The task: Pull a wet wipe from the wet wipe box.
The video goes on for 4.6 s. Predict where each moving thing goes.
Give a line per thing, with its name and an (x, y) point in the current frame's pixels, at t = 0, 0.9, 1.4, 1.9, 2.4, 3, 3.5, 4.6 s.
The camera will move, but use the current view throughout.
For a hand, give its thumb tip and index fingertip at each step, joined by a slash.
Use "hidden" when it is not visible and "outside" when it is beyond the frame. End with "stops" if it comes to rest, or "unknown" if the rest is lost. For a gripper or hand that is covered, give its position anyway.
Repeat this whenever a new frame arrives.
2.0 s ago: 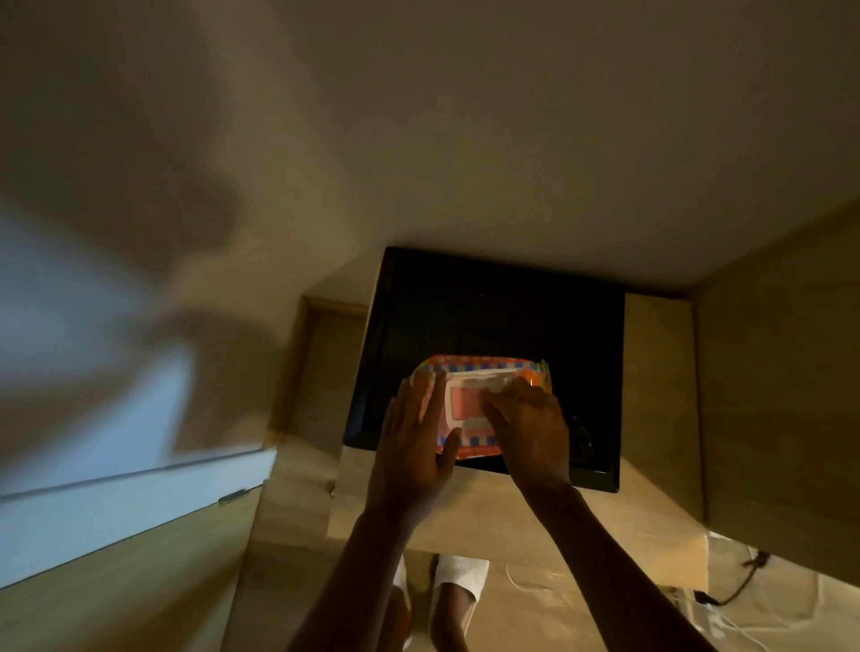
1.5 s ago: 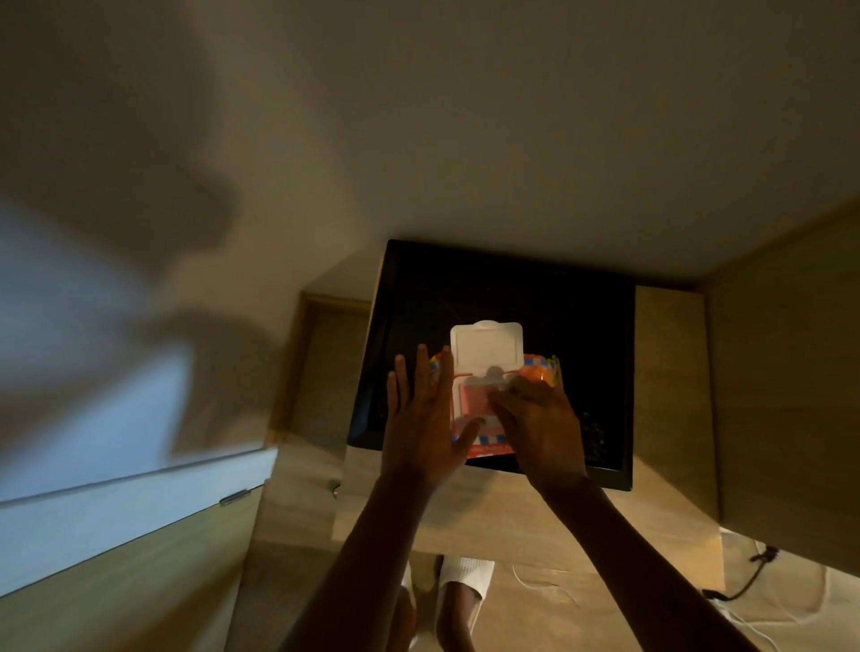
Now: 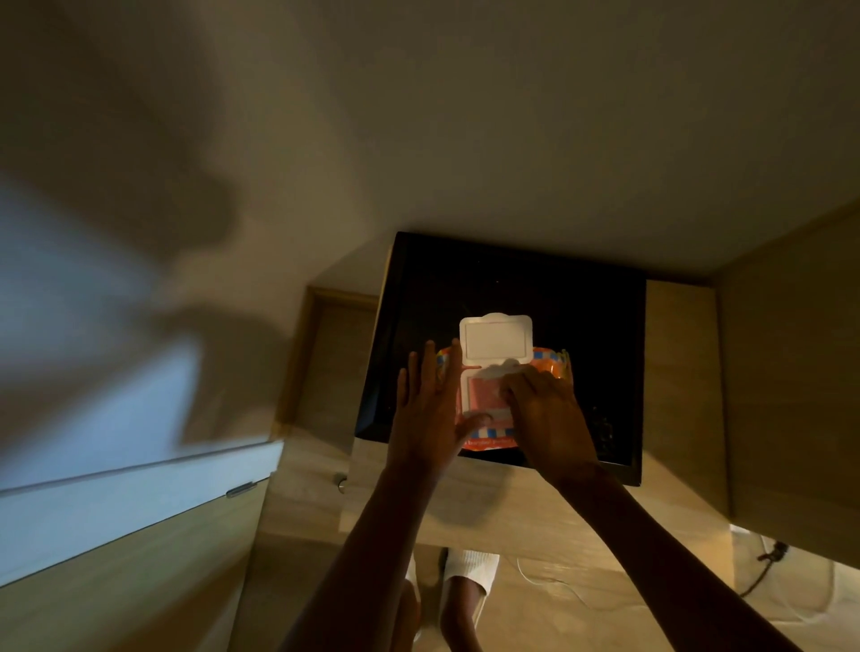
right hand: (499, 447)/(507, 391) (502, 401)/(503, 392) (500, 438)/(511, 395) (501, 414)/(506, 393) (516, 406)/(519, 390) (511, 381)/(511, 384) (497, 404)/(502, 398) (502, 402)/(505, 395)

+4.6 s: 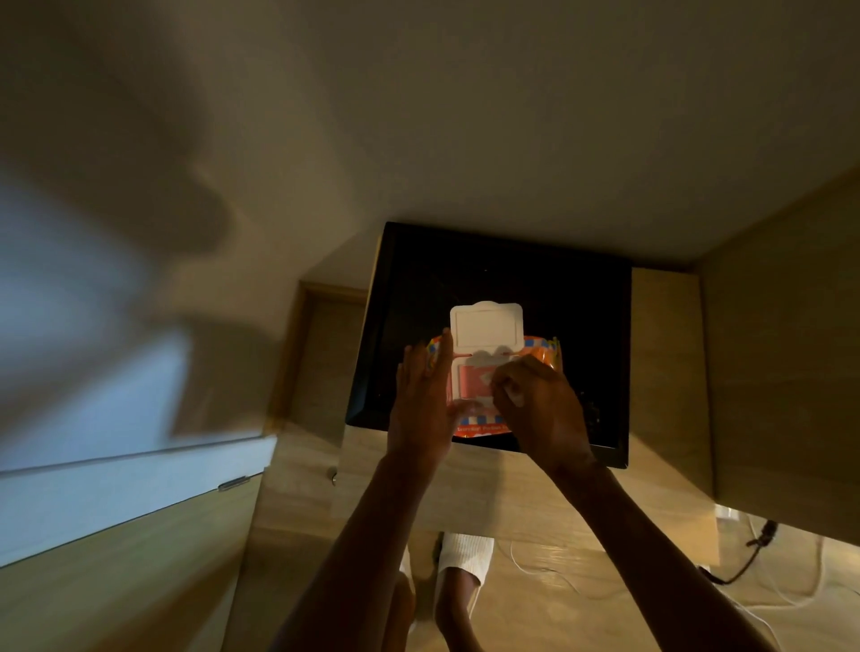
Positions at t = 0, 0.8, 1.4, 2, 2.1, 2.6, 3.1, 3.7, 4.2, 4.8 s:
right hand: (494, 389)/(497, 382) (502, 365)/(501, 366) (494, 381)/(495, 380) (497, 384)/(498, 376) (495, 383)/(498, 376) (492, 391)/(501, 367) (523, 355)/(527, 350) (518, 369)/(514, 349) (525, 356)/(522, 342) (511, 379)/(512, 353)

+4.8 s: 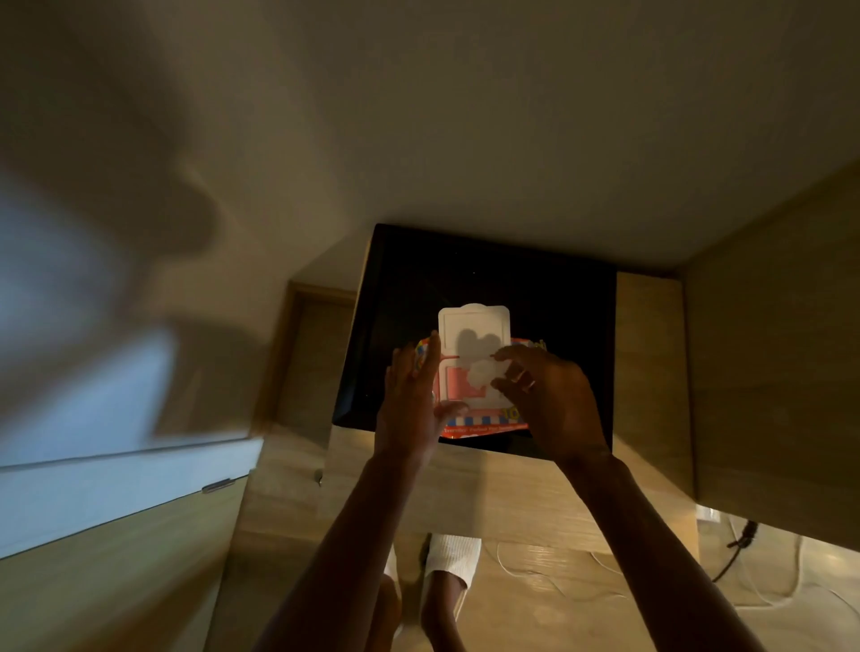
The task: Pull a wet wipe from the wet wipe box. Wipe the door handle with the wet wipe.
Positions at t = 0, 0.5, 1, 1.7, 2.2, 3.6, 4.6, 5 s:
orange wet wipe pack with white flip lid: (465, 386) (466, 386) (464, 387) (473, 389) (484, 388) hidden hidden hidden
white wet wipe: (486, 372) (486, 376) (491, 376) (514, 357) (549, 322) hidden hidden hidden
left hand: (470, 401)/(431, 334) (469, 402)/(431, 333) (471, 404)/(433, 334) (471, 404)/(433, 335) (456, 389)/(437, 337) unknown
right hand: (497, 380)/(499, 354) (496, 380)/(497, 369) (503, 364)/(510, 353) (554, 314)/(553, 304) (595, 280)/(582, 240) unknown

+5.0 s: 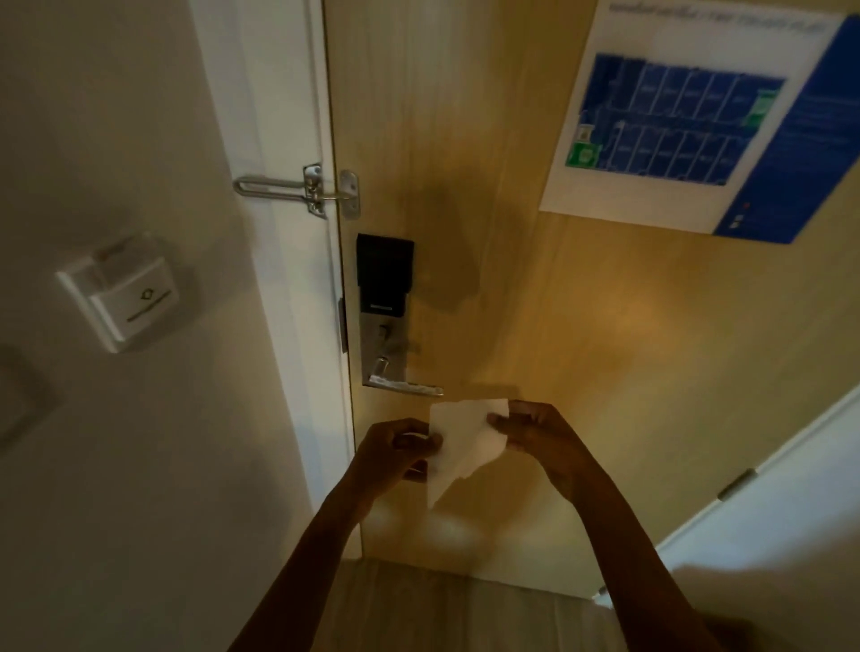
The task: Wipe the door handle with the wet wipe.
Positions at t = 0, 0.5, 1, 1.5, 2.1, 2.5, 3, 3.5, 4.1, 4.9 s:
white wet wipe: (465, 438) (424, 424) (423, 435) (433, 440) (434, 448) (432, 434) (471, 385) (439, 386) (419, 397) (422, 400)
left hand: (441, 440)/(437, 434) (403, 414)/(405, 409) (404, 426)/(407, 413) (407, 436)/(411, 420) (412, 429)/(411, 428) (408, 416)/(408, 410) (381, 410)/(385, 411) (366, 361)/(374, 369) (372, 351)/(375, 370) (378, 361)/(377, 368)
right hand: (488, 419)/(482, 408) (450, 419)/(451, 381) (437, 439)/(439, 413) (456, 431)/(454, 410) (450, 432)/(445, 438) (445, 418)/(437, 420) (489, 374)/(485, 368) (429, 382)/(423, 373) (410, 384)/(411, 378) (419, 381)/(418, 380)

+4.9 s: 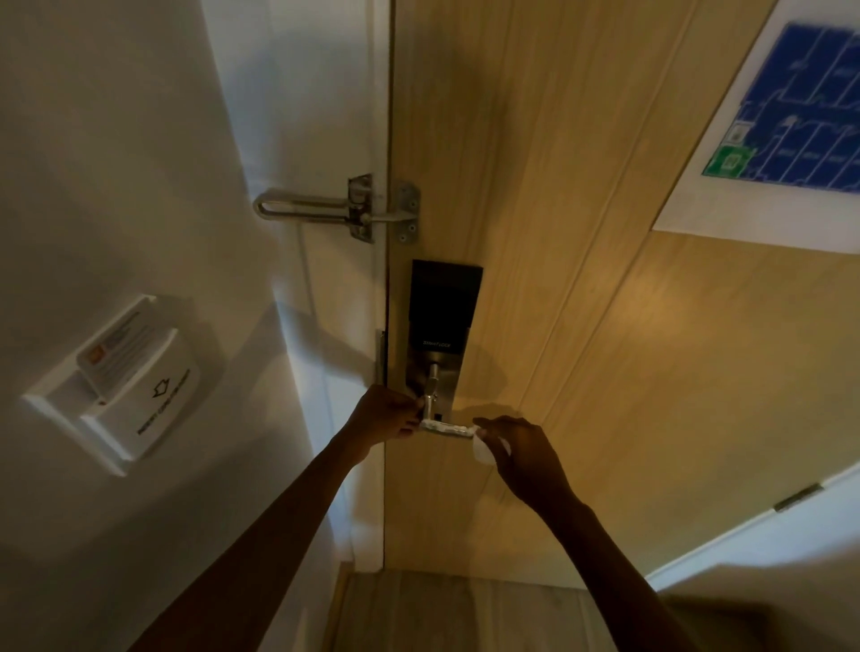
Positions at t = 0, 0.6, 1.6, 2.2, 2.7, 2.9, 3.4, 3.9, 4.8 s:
white wet wipe: (485, 448) (480, 444) (482, 442) (499, 449) (484, 446) (486, 441) (509, 445) (498, 425) (502, 449)
right hand: (481, 426)/(475, 421) (485, 422)/(475, 427) (486, 419)/(477, 425) (497, 432)/(492, 421) (482, 432)/(480, 421) (477, 438)/(478, 422) (506, 443)/(505, 441) (501, 419)/(490, 421) (510, 434)/(512, 429)

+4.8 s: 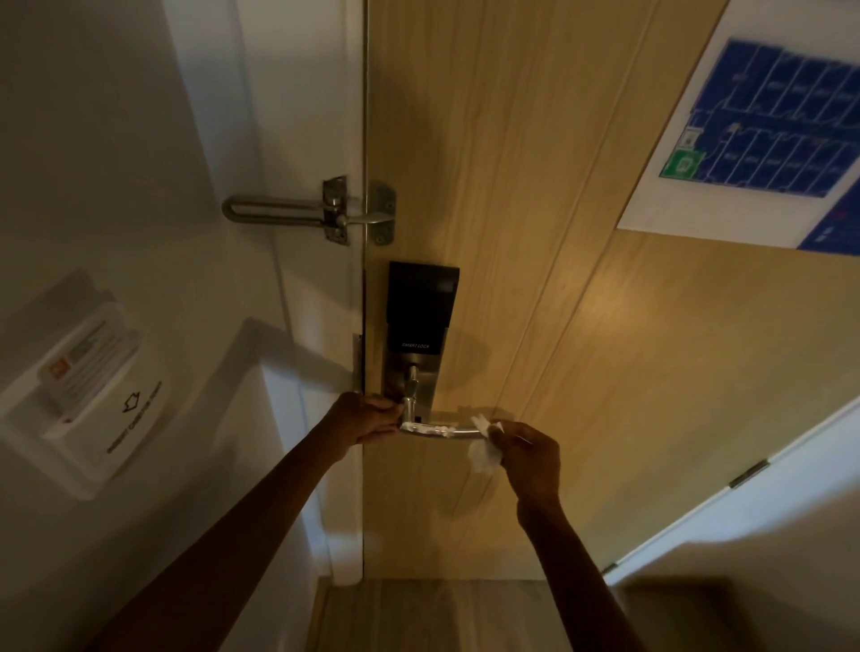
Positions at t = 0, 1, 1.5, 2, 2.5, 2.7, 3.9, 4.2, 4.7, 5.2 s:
white wet wipe: (484, 446) (477, 417) (434, 429) (443, 432) (481, 433) (508, 422) (479, 417) (456, 427) (449, 436) (448, 435)
right hand: (490, 431)/(492, 426) (489, 415)/(483, 407) (437, 421)/(443, 407) (446, 431)/(441, 420) (481, 437)/(475, 424) (506, 422)/(506, 417) (484, 402)/(490, 383) (459, 403)/(454, 404) (446, 429)/(443, 414) (441, 423)/(443, 441)

